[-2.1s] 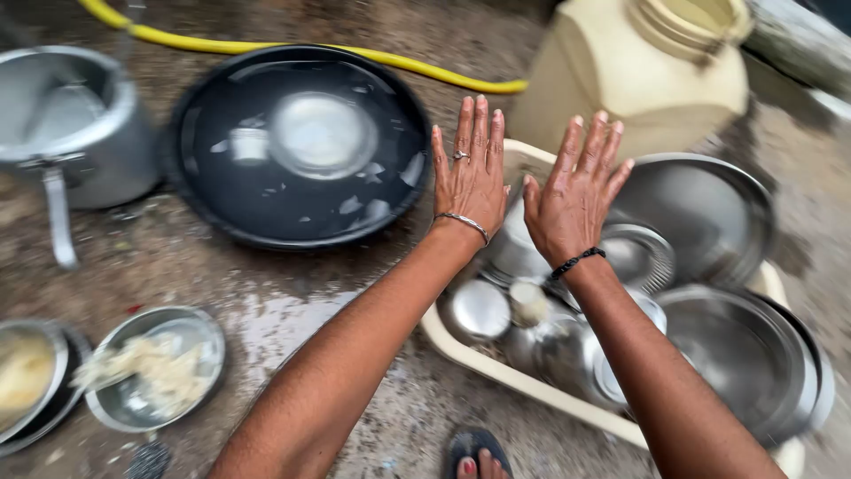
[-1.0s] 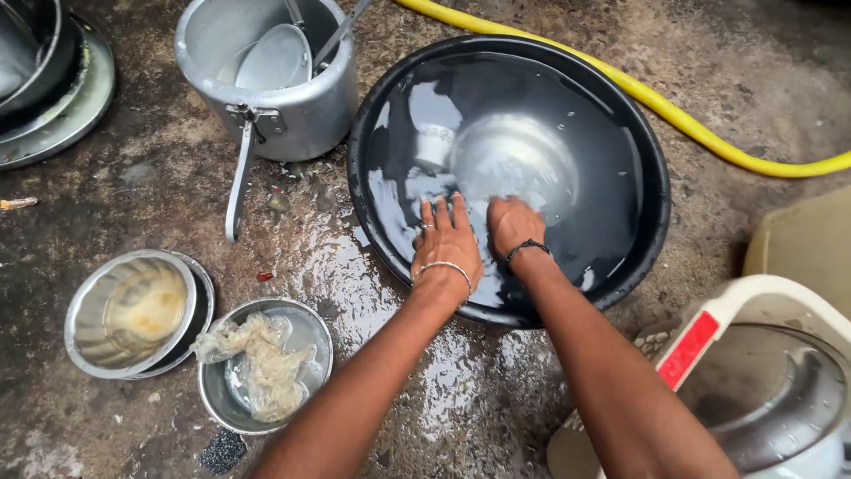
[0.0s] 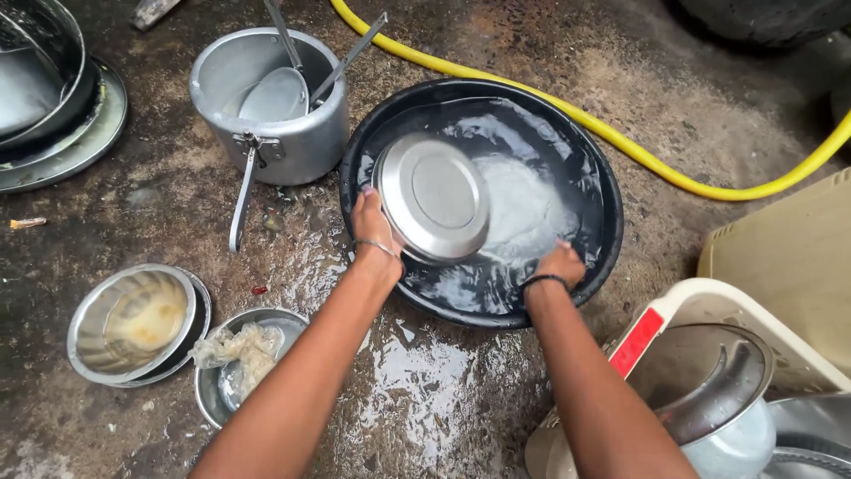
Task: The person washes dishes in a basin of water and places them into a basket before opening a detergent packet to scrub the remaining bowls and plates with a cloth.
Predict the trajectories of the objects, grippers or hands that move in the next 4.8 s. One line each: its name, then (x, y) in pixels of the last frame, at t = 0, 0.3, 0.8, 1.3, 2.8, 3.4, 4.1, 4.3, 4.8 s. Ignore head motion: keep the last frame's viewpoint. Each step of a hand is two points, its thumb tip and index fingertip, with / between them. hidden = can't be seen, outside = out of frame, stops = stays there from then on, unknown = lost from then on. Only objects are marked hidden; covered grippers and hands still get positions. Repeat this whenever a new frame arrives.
flat-bottomed steel plate: (433, 197) (444, 221) (466, 196) (466, 248) (448, 187) (478, 241) (482, 223) (567, 270) outside
left hand: (369, 189)/(383, 180) (385, 213)/(401, 207) (388, 180)/(404, 185) (424, 224)/(423, 204) (411, 166)/(420, 128) (424, 242)/(415, 218) (438, 169)/(449, 170) (522, 215)/(544, 186) outside/(718, 467)
right hand: (546, 221)/(541, 221) (454, 202)/(437, 201) (570, 176)/(536, 181) (469, 248)/(476, 240) (422, 279)/(400, 231) (526, 226)/(523, 216) (492, 319)/(504, 238) (590, 291)/(682, 200) outside

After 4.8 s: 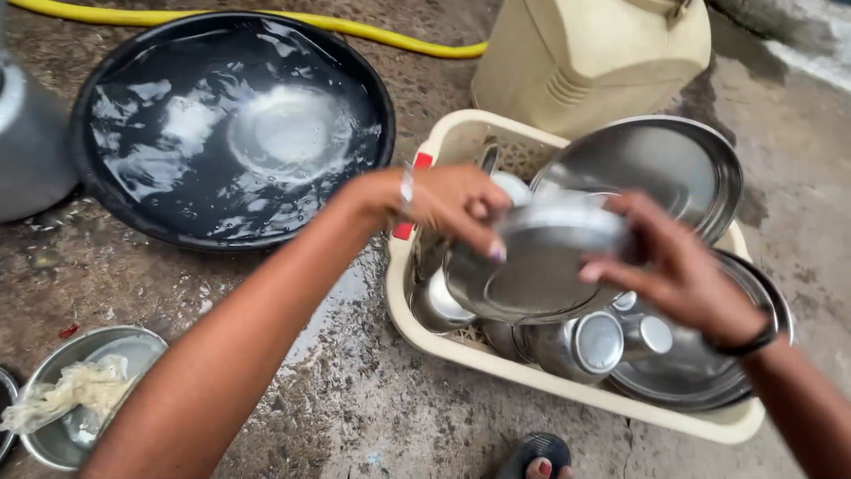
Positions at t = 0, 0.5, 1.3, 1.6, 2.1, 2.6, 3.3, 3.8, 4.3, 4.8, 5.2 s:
flat-bottomed steel plate: (543, 262) (517, 320) (496, 334) (484, 320) stops
shallow wide-rimmed steel dish: (289, 133) (289, 133) (289, 133) (289, 133) (289, 133) (289, 133) (254, 163) (285, 174) (299, 179) (271, 129) (261, 158)
left hand: (490, 256)/(477, 240) (463, 328)/(482, 304) (440, 323)/(465, 320) (459, 229)/(477, 225) (302, 200)/(264, 162) (259, 201)/(239, 176) (220, 163)/(209, 151) (214, 175)/(236, 170) (225, 185)/(242, 188) (211, 173)/(231, 158) (185, 182)/(184, 162)
right hand: (586, 278)/(590, 215) (532, 342)/(529, 292) (510, 334)/(510, 322) (494, 218)/(489, 185) (320, 192)/(313, 149) (314, 196)/(318, 199) (249, 207)/(244, 191) (270, 187)/(270, 147) (339, 145)/(331, 132) (279, 80)/(273, 79) (361, 114)/(352, 104)

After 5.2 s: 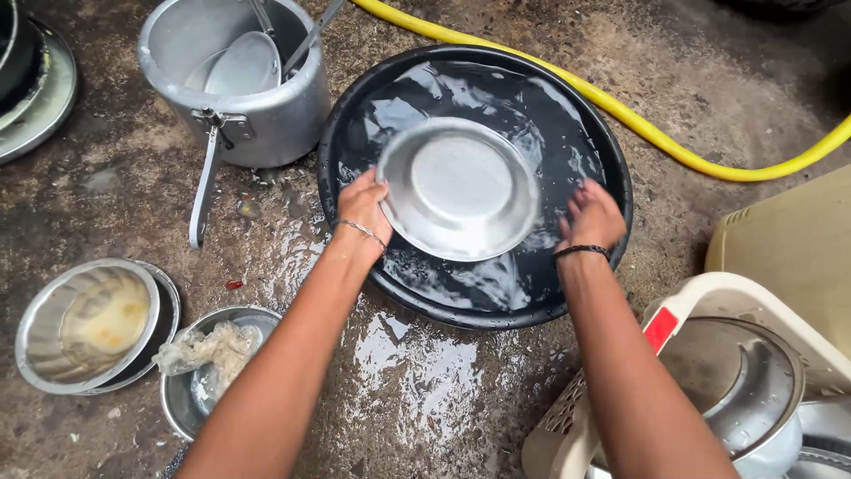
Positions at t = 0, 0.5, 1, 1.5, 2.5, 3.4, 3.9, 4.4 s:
shallow wide-rimmed steel dish: (459, 188) (450, 194) (507, 159) (757, 291) (653, 476) outside stops
left hand: (385, 183)/(392, 162) (425, 164)/(433, 140) (466, 125)/(489, 110) (701, 222)/(722, 201) (606, 425)/(631, 438) (641, 362)/(660, 356) (419, 219)/(427, 168) (402, 213)/(417, 187)
right hand: (588, 195)/(586, 182) (471, 92)/(450, 109) (569, 140)/(565, 128) outside outside (702, 393)/(714, 387) (500, 201)/(506, 168) (426, 161)/(454, 119)

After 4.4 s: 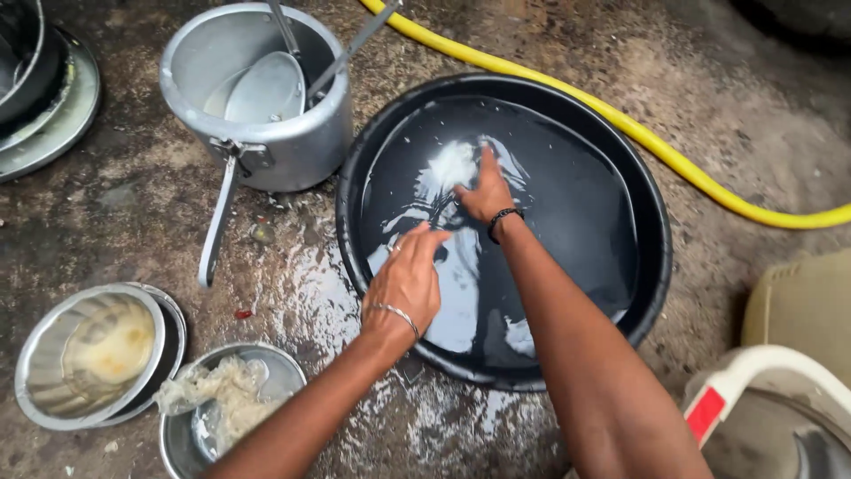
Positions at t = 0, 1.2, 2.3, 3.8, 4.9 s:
small white patterned cup: (453, 164) (438, 238) (456, 242) outside outside
left hand: (424, 263)/(442, 235) (421, 209)/(426, 217) (451, 209)/(440, 211) outside (777, 368)/(832, 292)
right hand: (452, 191)/(484, 147) (578, 222)/(557, 222) (462, 254)/(461, 206) outside (805, 368)/outside

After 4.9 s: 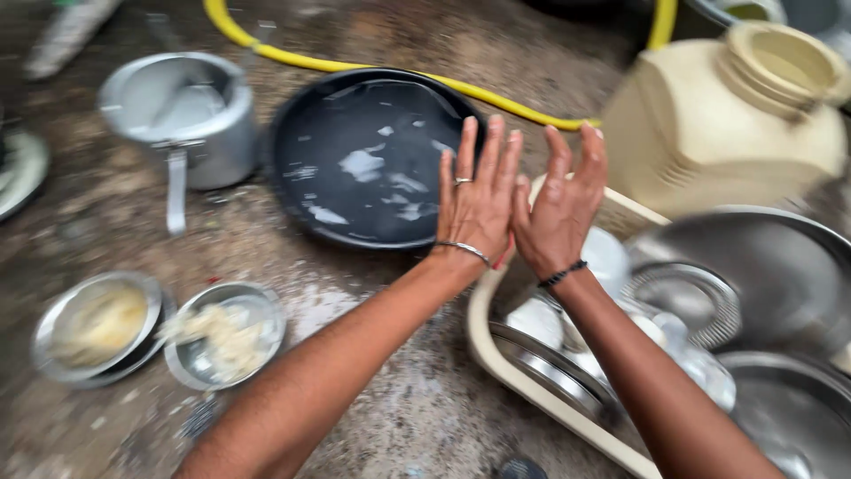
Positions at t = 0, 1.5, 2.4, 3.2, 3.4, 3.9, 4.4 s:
cream scrubbing cloth: (219, 335) (219, 335) (229, 337) (199, 328) (217, 326) (220, 346) (220, 346)
left hand: (517, 188)/(513, 132) (143, 377)/(124, 330) (159, 395)/(143, 351) (212, 341)/(214, 330) (228, 339)/(233, 330) (125, 372)/(127, 346) outside
right hand: (526, 182)/(556, 130) (194, 335)/(189, 331) (233, 375)/(181, 334) (203, 307)/(208, 309) (224, 301)/(226, 301) (144, 339)/(135, 331) outside

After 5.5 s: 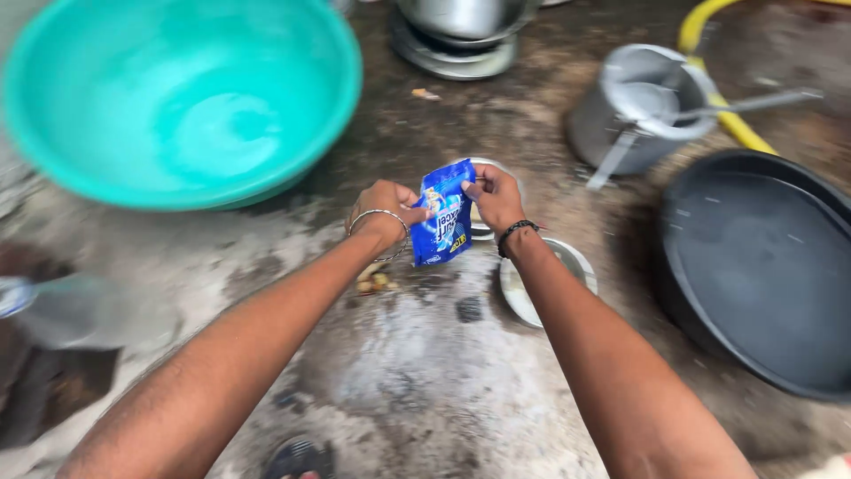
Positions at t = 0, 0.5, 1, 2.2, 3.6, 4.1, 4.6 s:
blue detergent packet: (443, 213) (589, 243) (587, 255) (577, 249) stops
left hand: (429, 217)/(417, 211) (581, 247)/(568, 232) (580, 255)/(570, 242) (574, 231)/(567, 237) (570, 238)/(570, 231) stops
right hand: (462, 183)/(460, 175) (602, 224)/(602, 224) (588, 243)/(584, 243) (589, 243)/(578, 236) (590, 236)/(581, 232) (583, 241)/(579, 233) (580, 241)/(577, 236)

